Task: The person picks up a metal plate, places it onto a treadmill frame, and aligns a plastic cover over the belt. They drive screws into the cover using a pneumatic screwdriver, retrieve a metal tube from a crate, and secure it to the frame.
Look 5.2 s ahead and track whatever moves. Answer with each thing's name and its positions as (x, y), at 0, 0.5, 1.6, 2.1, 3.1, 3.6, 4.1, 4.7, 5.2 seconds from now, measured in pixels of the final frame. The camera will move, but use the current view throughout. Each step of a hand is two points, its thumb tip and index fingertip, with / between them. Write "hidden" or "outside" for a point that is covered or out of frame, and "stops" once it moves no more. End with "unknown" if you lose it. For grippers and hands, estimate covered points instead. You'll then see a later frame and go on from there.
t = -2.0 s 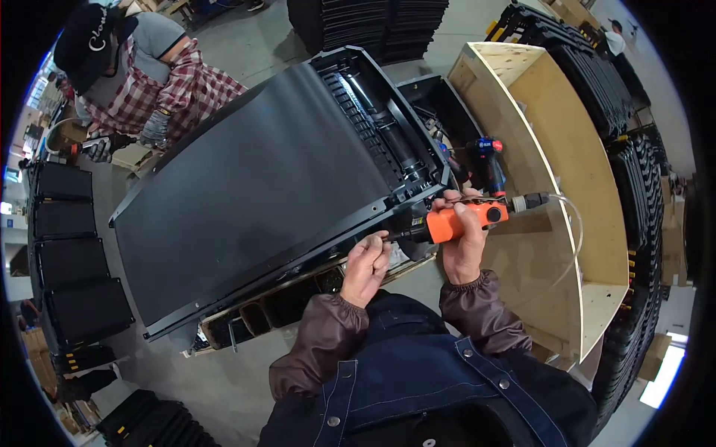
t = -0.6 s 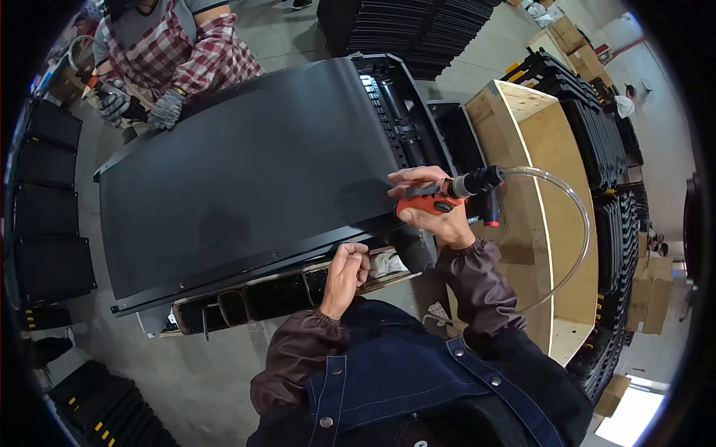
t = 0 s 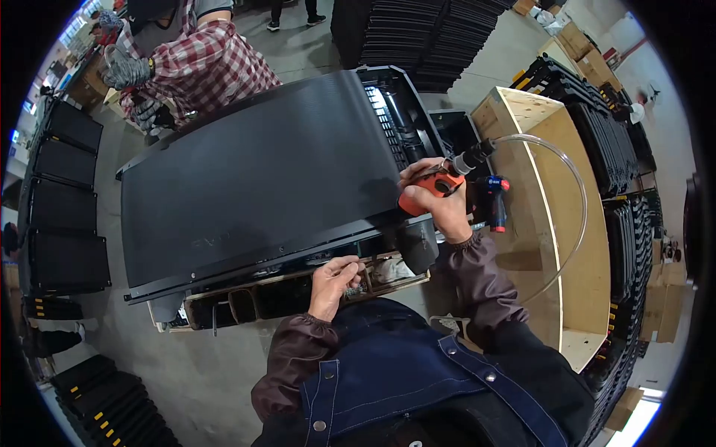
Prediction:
orange pneumatic screwdriver: (431, 189) (460, 194) (209, 273) (143, 277) (138, 275) (142, 306) (162, 262) (151, 275) (96, 295)
left hand: (355, 264)/(358, 260) (357, 255)/(366, 252) (197, 288)/(206, 286) (186, 272)/(191, 285) (185, 311)/(201, 310) (179, 310)/(186, 304) (163, 314)/(168, 305) (139, 308)/(141, 304) (136, 292)/(138, 300)
right hand: (403, 198)/(406, 180) (465, 176)/(466, 166) (202, 261)/(208, 244) (140, 281)/(137, 259) (136, 283)/(134, 264) (140, 306)/(130, 297) (154, 248)/(156, 238) (143, 259)/(148, 256) (95, 297)/(92, 280)

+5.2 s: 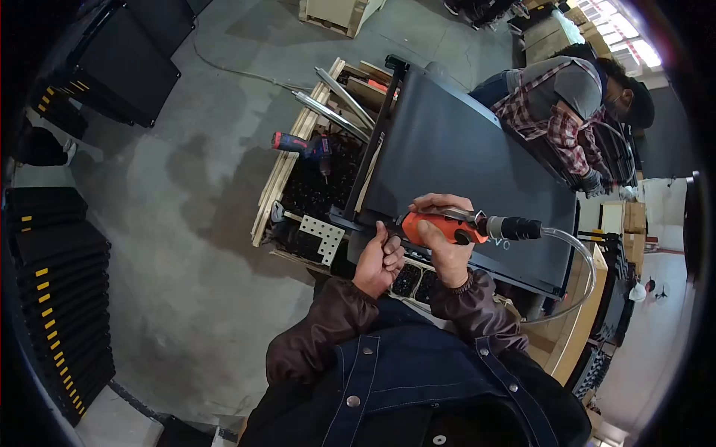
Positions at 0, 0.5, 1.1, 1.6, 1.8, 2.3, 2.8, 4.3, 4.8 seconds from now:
orange pneumatic screwdriver: (441, 228) (414, 222) (414, 214) (402, 234) (490, 229) (525, 328) (553, 337) hidden hidden
left hand: (376, 220)/(387, 238) (384, 248)/(395, 257) (380, 266)/(391, 258) (379, 261)/(385, 255) (388, 280)/(394, 274) (454, 308)/(451, 302) (529, 341)/(525, 340) (538, 337)/(533, 333) (570, 345)/(569, 343)
right hand: (420, 222)/(438, 197) (386, 218)/(398, 198) (383, 219)/(395, 189) (388, 238)/(390, 217) (498, 218)/(499, 201) (526, 323)/(527, 318) (558, 330)/(555, 329) (511, 322)/(510, 320) (565, 369)/(562, 366)

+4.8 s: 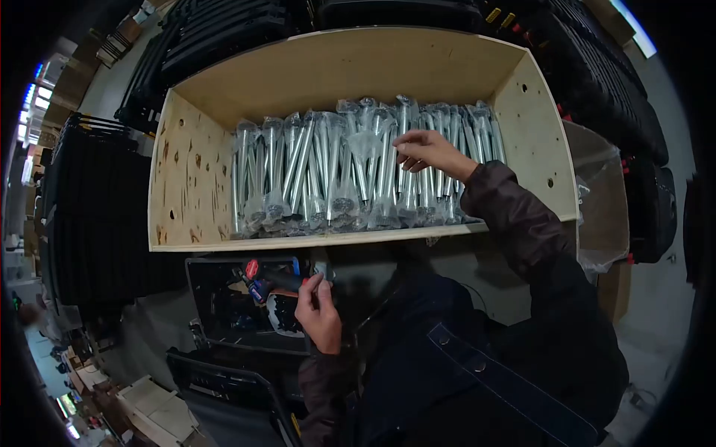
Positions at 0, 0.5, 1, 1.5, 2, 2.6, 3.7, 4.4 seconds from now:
metal roller tube with black pulley: hidden (347, 170) (358, 155) (433, 172) (438, 265) (334, 411) (289, 405) (304, 409)
clear plastic wrapper: hidden hidden (371, 179) (481, 145) (609, 164) hidden hidden hidden
black rubber drive belt loop: hidden hidden hidden hidden hidden hidden (230, 329) (278, 410)
left hand: (321, 283)/(318, 275) (333, 197)/(326, 193) (336, 200)/(324, 185) (413, 196)/(412, 169) (453, 300)/(439, 283) (329, 388)/(339, 380) (289, 407)/(288, 395) (309, 410)/(292, 398)
right hand: (399, 154)/(396, 154) (339, 185)/(350, 193) (363, 163)/(360, 178) (503, 119)/(464, 124) (618, 175)/(620, 177) (293, 403)/(309, 402) (229, 326)/(226, 319) (281, 413)/(276, 407)

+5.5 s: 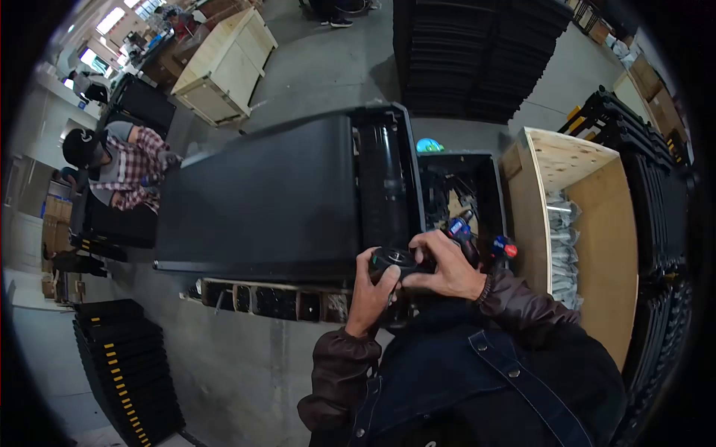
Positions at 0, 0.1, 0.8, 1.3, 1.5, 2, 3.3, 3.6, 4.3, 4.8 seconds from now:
metal roller tube with black pulley: (392, 272) (395, 213) (317, 90) (297, 102) (328, 264) (335, 264) (365, 247) (377, 238) (374, 259) (374, 259)
black rubber drive belt loop: (416, 264) (397, 214) (391, 79) (305, 105) (309, 110) (313, 114) (361, 108) (362, 106) hidden hidden
left hand: (397, 267)/(382, 249) (406, 212)/(388, 203) (315, 118)/(313, 114) (277, 228)/(269, 224) (325, 286)/(324, 285) (345, 276)/(346, 277) (375, 266)/(366, 264) (379, 273)/(370, 261) (344, 330)/(342, 326) (342, 312)/(340, 311)
right hand: (407, 283)/(414, 244) (397, 231)/(394, 184) (371, 63)/(380, 80) (292, 109)/(305, 115) (295, 118)/(303, 119) (306, 105)/(330, 112) (365, 99)/(376, 107) (378, 90)/(382, 97) (426, 271)/(429, 268) (439, 266)/(441, 264)

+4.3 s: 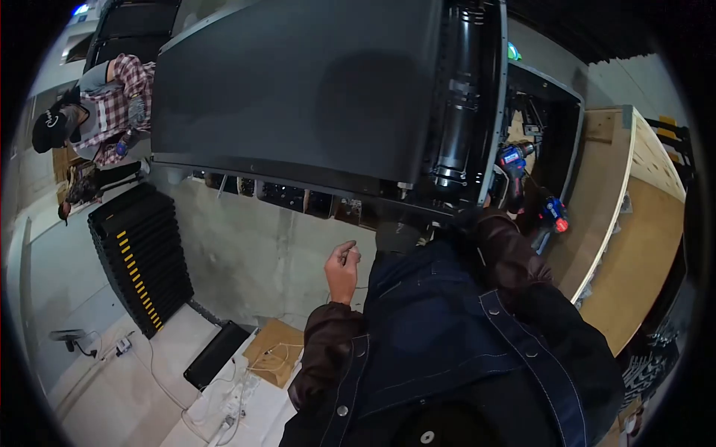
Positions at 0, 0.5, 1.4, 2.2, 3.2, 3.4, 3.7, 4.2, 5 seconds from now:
blue and red cordless drill: (552, 220) (552, 220) (552, 220) (552, 220) (552, 220) (552, 220) (552, 220) (545, 221) (512, 285)
small dark bolt: hidden hidden (411, 249) (359, 250) (430, 208) (425, 207) (419, 205) hidden hidden
left hand: (353, 247)/(352, 239) (357, 208)/(355, 206) (345, 211)/(347, 208) (352, 243)/(357, 235) (398, 204)/(418, 190) (396, 198)/(420, 192) stops
right hand: (461, 191)/(465, 187) (477, 191)/(479, 189) (414, 254)/(416, 238) (363, 266)/(364, 259) (441, 219)/(441, 211) (428, 215)/(428, 206) (421, 216)/(425, 207) (533, 224)/(537, 225) (494, 299)/(505, 271)

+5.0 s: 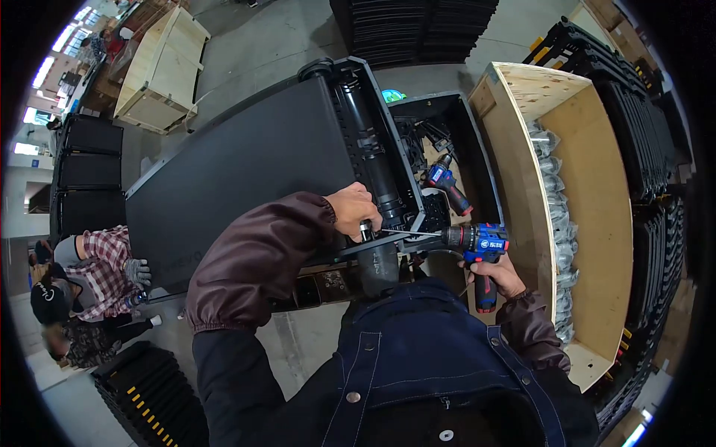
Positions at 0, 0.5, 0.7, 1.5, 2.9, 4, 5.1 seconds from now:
blue and red cordless drill: (483, 248) (482, 225) (482, 220) (477, 215) (490, 192) stops
left hand: (355, 242)/(373, 231) (355, 240)/(376, 232) (355, 240)/(378, 232) (364, 234)/(378, 228) (341, 187)/(334, 170) (211, 274)/(201, 258) (209, 272)/(201, 256)
right hand: (474, 265)/(470, 243) (480, 246)/(473, 240) (478, 242)/(474, 233) (472, 237)/(465, 225) (479, 199)/(480, 203) (317, 325)/(324, 315) (403, 297)/(405, 294)

